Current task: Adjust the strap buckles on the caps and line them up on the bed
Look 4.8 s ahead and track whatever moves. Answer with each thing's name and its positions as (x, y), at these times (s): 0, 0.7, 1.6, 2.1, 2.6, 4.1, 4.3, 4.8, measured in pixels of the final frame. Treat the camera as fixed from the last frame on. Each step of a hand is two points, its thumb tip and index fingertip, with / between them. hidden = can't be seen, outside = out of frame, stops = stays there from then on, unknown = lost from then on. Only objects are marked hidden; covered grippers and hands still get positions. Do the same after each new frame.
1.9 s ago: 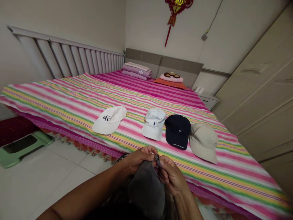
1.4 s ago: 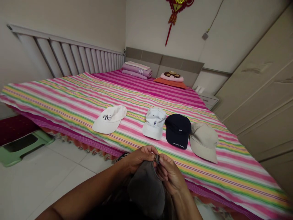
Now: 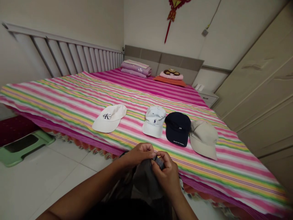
gray "Always" cap: (147, 182) (154, 182) (152, 187) (152, 187) (152, 190) stops
left hand: (157, 153)/(151, 155) (154, 155)/(149, 155) (156, 160)/(152, 158) (158, 157)/(158, 156) (163, 168)/(164, 165) (164, 165)/(162, 165) stops
right hand: (154, 161)/(155, 155) (160, 162)/(163, 158) (162, 168)/(161, 161) (165, 165)/(164, 162) (172, 158)/(172, 165) (168, 164)/(175, 169) (168, 164)/(175, 168) (168, 166)/(171, 170)

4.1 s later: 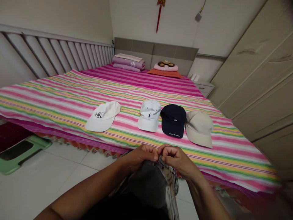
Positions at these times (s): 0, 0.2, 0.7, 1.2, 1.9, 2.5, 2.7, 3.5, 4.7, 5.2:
gray "Always" cap: (147, 185) (147, 185) (146, 184) (147, 184) (146, 183) (145, 181) (145, 181) (145, 182) (139, 163) (125, 154)
left hand: (158, 159)/(156, 159) (156, 159)/(156, 159) (157, 159)/(156, 159) (157, 158)/(155, 158) (154, 156)/(153, 157) (154, 148)/(151, 152) (153, 150)/(152, 154) (150, 154)/(149, 156) unknown
right hand: (162, 158)/(168, 162) (161, 158)/(168, 161) (161, 160)/(164, 163) (159, 156)/(162, 160) (160, 157)/(160, 155) (155, 158)/(153, 152) (155, 158)/(155, 155) (159, 145)/(154, 147) (161, 127)/(150, 132) (154, 134)/(143, 135)

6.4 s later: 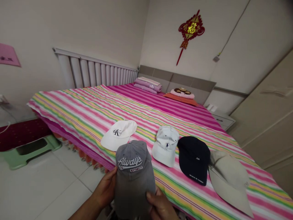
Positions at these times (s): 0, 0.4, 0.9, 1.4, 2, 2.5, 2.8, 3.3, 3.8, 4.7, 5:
gray "Always" cap: (134, 176) (140, 161) (142, 132) (141, 136) (141, 139) (142, 141) (142, 140) (143, 139) (145, 136) stops
white CK cap: (118, 134) (118, 134) (115, 133) (118, 127) (124, 121) stops
left hand: (121, 168)/(129, 163) (112, 153)/(113, 154) (109, 145)/(109, 143) (114, 139)/(114, 137) (147, 125)/(147, 125) (150, 126)/(148, 124) unknown
right hand: (152, 194)/(143, 177) (153, 168)/(149, 157) (142, 137)/(143, 138) (142, 146)/(143, 151) (147, 164)/(146, 167) stops

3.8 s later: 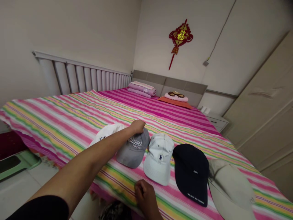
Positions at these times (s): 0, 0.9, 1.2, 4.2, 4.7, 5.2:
white CK cap: (107, 133) (107, 133) (107, 133) outside hidden hidden
left hand: (141, 129)/(143, 128) (120, 128)/(122, 125) (87, 152)/(86, 153) unknown
right hand: (137, 186)/(135, 190) (138, 188)/(135, 191) (137, 188)/(136, 192) (211, 218)/(200, 215) outside outside

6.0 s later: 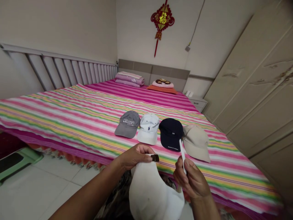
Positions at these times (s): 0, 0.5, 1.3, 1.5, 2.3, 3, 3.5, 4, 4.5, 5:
white CK cap: (153, 193) (152, 194) (150, 194) (149, 194) (147, 195) (145, 194) (144, 194) (146, 194) (146, 193) (147, 191)
left hand: (152, 159)/(154, 158) (155, 162)/(159, 157) (151, 160)/(153, 152) (149, 159)/(152, 151) (148, 159)/(151, 152) (150, 166)/(154, 157) (152, 165)/(154, 157) (152, 163)/(155, 156) (150, 162)/(153, 155) (150, 162)/(150, 149)
right hand: (183, 160)/(179, 165) (163, 161)/(162, 161) (165, 155)/(165, 163) (165, 157)/(169, 167) (161, 161)/(166, 170) (157, 162)/(159, 170) (157, 160)/(160, 169) (155, 158)/(158, 167) stops

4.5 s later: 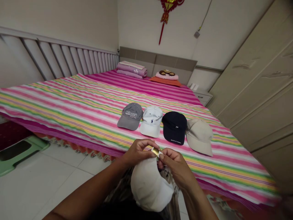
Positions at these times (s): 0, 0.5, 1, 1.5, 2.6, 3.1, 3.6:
left hand: (155, 155)/(157, 148) (155, 155)/(155, 142) (155, 156)/(155, 141) (156, 155)/(154, 149) (156, 152)/(153, 153) (155, 151)/(152, 150) (154, 155)/(153, 147)
right hand: (161, 152)/(162, 159) (162, 151)/(161, 160) (161, 153)/(160, 160) (161, 153)/(162, 159) (164, 154)/(162, 165) (167, 158)/(164, 169) (169, 162)/(167, 170)

